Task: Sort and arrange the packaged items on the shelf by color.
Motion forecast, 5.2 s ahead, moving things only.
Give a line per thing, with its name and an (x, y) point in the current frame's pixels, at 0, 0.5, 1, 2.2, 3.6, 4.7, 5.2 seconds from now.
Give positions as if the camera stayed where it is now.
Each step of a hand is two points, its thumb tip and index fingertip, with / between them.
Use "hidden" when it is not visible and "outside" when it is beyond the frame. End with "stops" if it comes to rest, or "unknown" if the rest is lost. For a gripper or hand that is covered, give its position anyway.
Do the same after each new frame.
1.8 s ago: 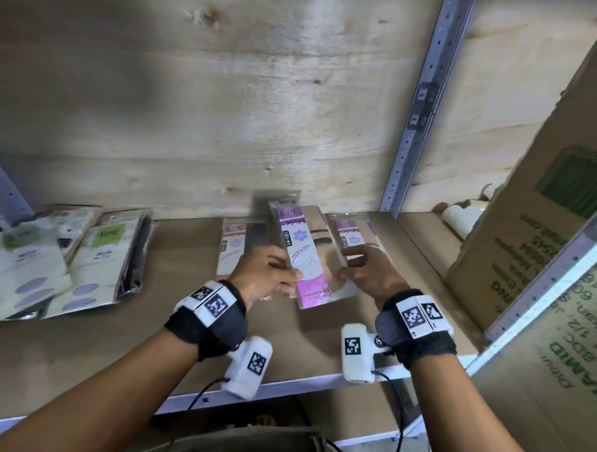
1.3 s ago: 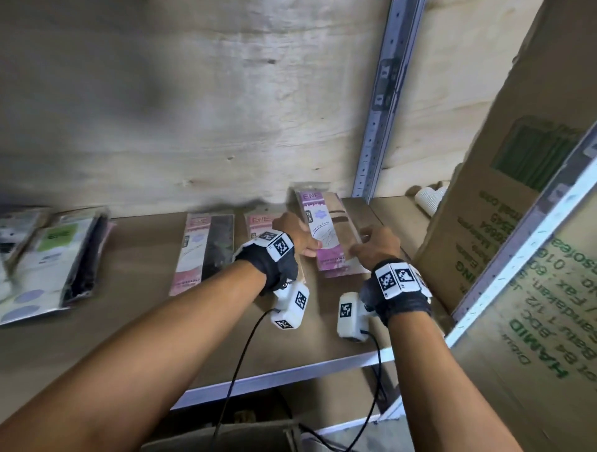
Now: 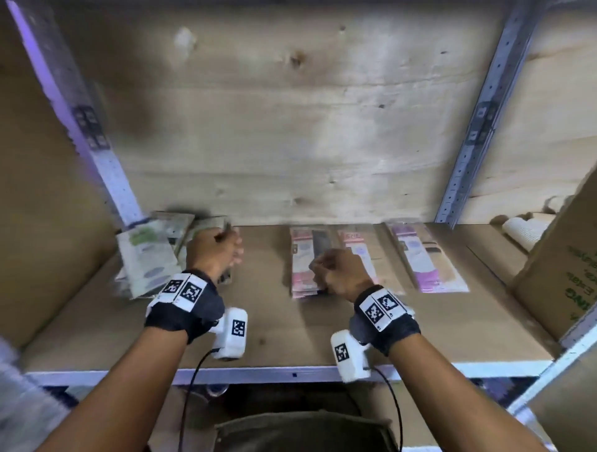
green foot-sock pack: (205, 240) (194, 258) (219, 260) (287, 300) (280, 281) (249, 261) (248, 261)
left hand: (234, 230)/(240, 241) (154, 237)/(162, 251) (187, 246)/(188, 251) (259, 245)/(259, 251) (266, 308)/(271, 304) (234, 281)/(233, 274) (247, 281)/(239, 275)
right hand: (314, 268)/(313, 273) (188, 268)/(226, 248) (231, 260)/(242, 253) (306, 301)/(301, 294) (297, 303)/(299, 295) (265, 283)/(284, 259) (266, 283)/(277, 261)

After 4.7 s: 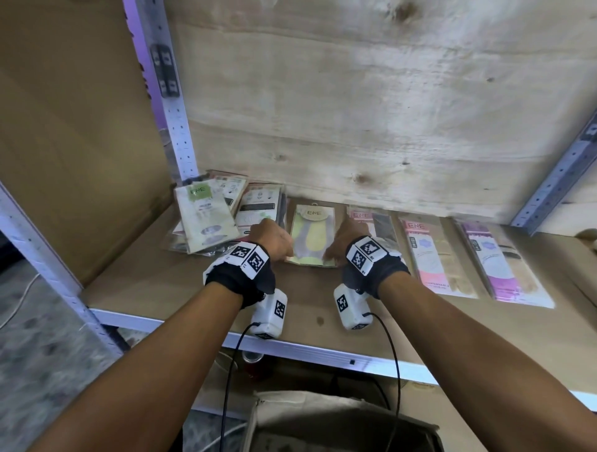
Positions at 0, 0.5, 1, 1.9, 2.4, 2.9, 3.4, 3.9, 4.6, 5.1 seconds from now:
green foot-sock pack: (312, 235) (314, 234) (316, 221) stops
pink-label black stocking pack: (258, 209) (258, 209) (258, 209) (295, 224) (333, 238) (370, 258) (359, 243) (380, 242) (359, 299) (377, 296)
left hand: (292, 253)/(291, 246) (306, 256)/(298, 248) (258, 213)/(267, 212) (280, 199)/(274, 207) (300, 221)/(299, 220) (327, 220)/(325, 225) (321, 233)/(325, 230) (369, 257)/(357, 251) (315, 220)/(310, 237) (321, 219)/(306, 247)
right hand: (321, 261)/(341, 239) (321, 261)/(337, 240) (310, 230)/(312, 233) (319, 221)/(321, 224) (352, 295)/(349, 257) (403, 265)/(396, 254) (419, 255)/(407, 254) (396, 260)/(397, 246) (386, 298)/(375, 284) (407, 293)/(392, 273)

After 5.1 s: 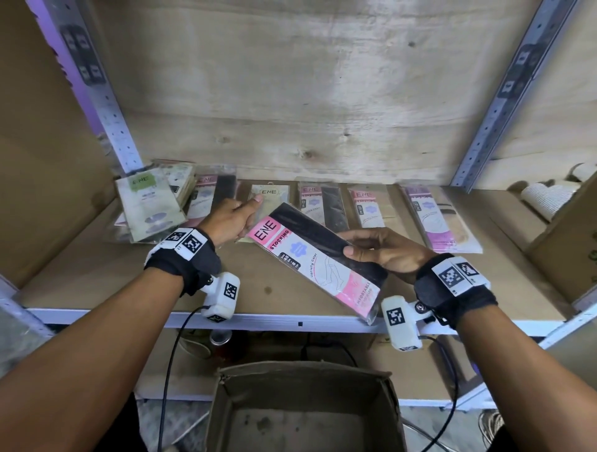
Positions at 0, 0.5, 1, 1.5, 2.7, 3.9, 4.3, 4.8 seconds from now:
pink-label black stocking pack: (319, 260) (333, 215) (323, 195) (324, 207) stops
pink-label black stocking pack: (211, 197) (211, 197) (211, 197) (211, 197) (166, 200) (276, 249) (300, 248) (324, 221)
left hand: (261, 194)/(249, 223) (311, 214)/(310, 237) (309, 216)/(299, 211) (310, 224)/(301, 219) (174, 194)/(177, 199) (235, 181)/(228, 205) (266, 189)/(266, 210) (235, 160)/(256, 191)
right hand: (346, 254)/(332, 238) (354, 216)/(359, 211) (337, 219)/(345, 205) (338, 224)/(345, 224) (213, 212)/(232, 206) (314, 248)/(310, 250) (336, 251)/(328, 248) (353, 225)/(347, 225)

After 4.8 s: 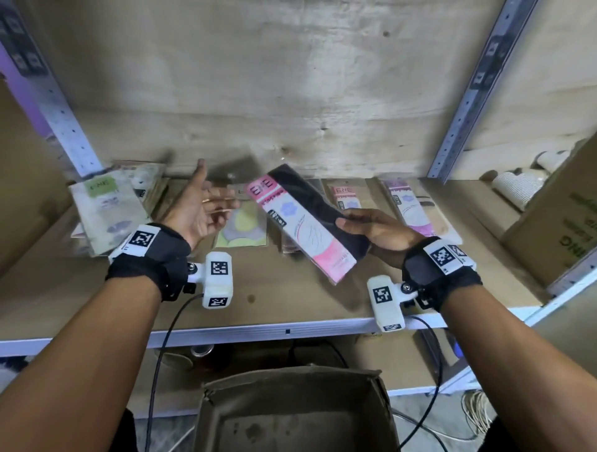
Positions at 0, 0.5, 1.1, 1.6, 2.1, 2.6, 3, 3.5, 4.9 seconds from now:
pink-label black stocking pack: (308, 223) (304, 175) (305, 204) stops
pink-label beige stocking pack: (177, 194) (177, 194) (177, 194) (177, 194) (177, 194) (177, 194) (161, 217) (171, 212) (293, 177)
left hand: (207, 160)/(232, 192) (294, 210)/(294, 202) (298, 223)/(283, 214) (298, 223)/(280, 214) (259, 200)/(247, 207) (137, 187)/(136, 200) (124, 188)/(130, 203) (118, 187)/(121, 199) (253, 196)/(256, 187)
right hand: (337, 223)/(330, 224) (325, 199)/(324, 200) (323, 212)/(329, 214) (324, 212)/(333, 213) (324, 203)/(333, 195) (219, 205)/(217, 207) (178, 213)/(191, 205) (200, 193)/(203, 186) (323, 192)/(318, 189)

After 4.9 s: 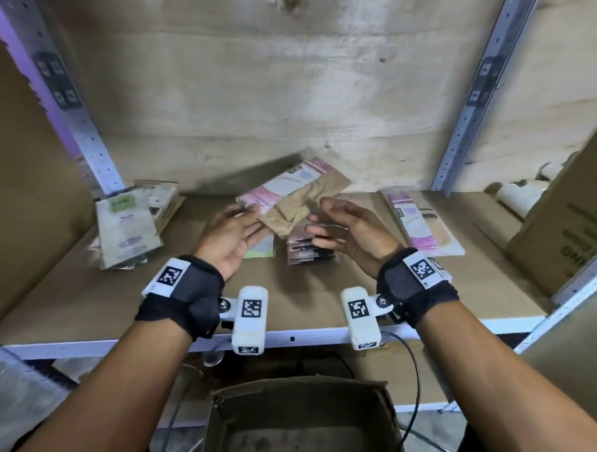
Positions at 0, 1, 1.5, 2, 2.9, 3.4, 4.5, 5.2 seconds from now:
pink-label beige stocking pack: (294, 193) (316, 196) (287, 255) (294, 271) (332, 241) (369, 189) (373, 224) (365, 220)
left hand: (259, 210)/(262, 202) (305, 247)/(296, 233) (254, 189)/(251, 189) (247, 205)/(247, 211) (258, 181)/(276, 211) (359, 220)/(354, 214) (356, 224)/(354, 217) (327, 178)/(324, 183)
right hand: (324, 206)/(320, 203) (327, 228)/(324, 216) (323, 278)/(309, 269) (322, 279)/(317, 277) (364, 261)/(355, 249) (382, 211)/(384, 212) (391, 243)/(393, 231) (388, 214)/(387, 216)

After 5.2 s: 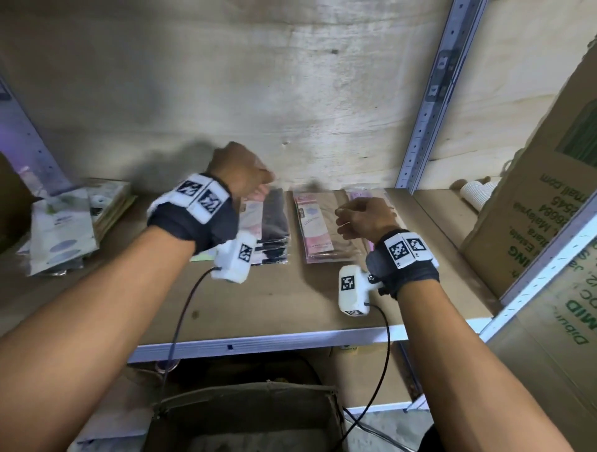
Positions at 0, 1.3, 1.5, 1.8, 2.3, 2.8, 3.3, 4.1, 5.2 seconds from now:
green foot-sock pack: (63, 230) (70, 231) (101, 224) (117, 206) (213, 244) (217, 265) (214, 224) (199, 217) (202, 228)
left hand: (273, 177)/(269, 181) (56, 227)/(54, 239) (67, 197)/(86, 226) (104, 194)/(109, 199) (189, 221)/(196, 217) (167, 204)/(177, 214) (166, 206)/(185, 228) (187, 242)/(177, 240) (171, 233)/(164, 235)
right hand: (339, 214)/(340, 216) (108, 239)/(112, 237) (131, 220)/(135, 218) (157, 246)/(153, 230) (226, 244)/(233, 228) (241, 263)/(234, 248) (231, 234)/(237, 225) (215, 229)/(228, 202) (211, 218)/(220, 206)

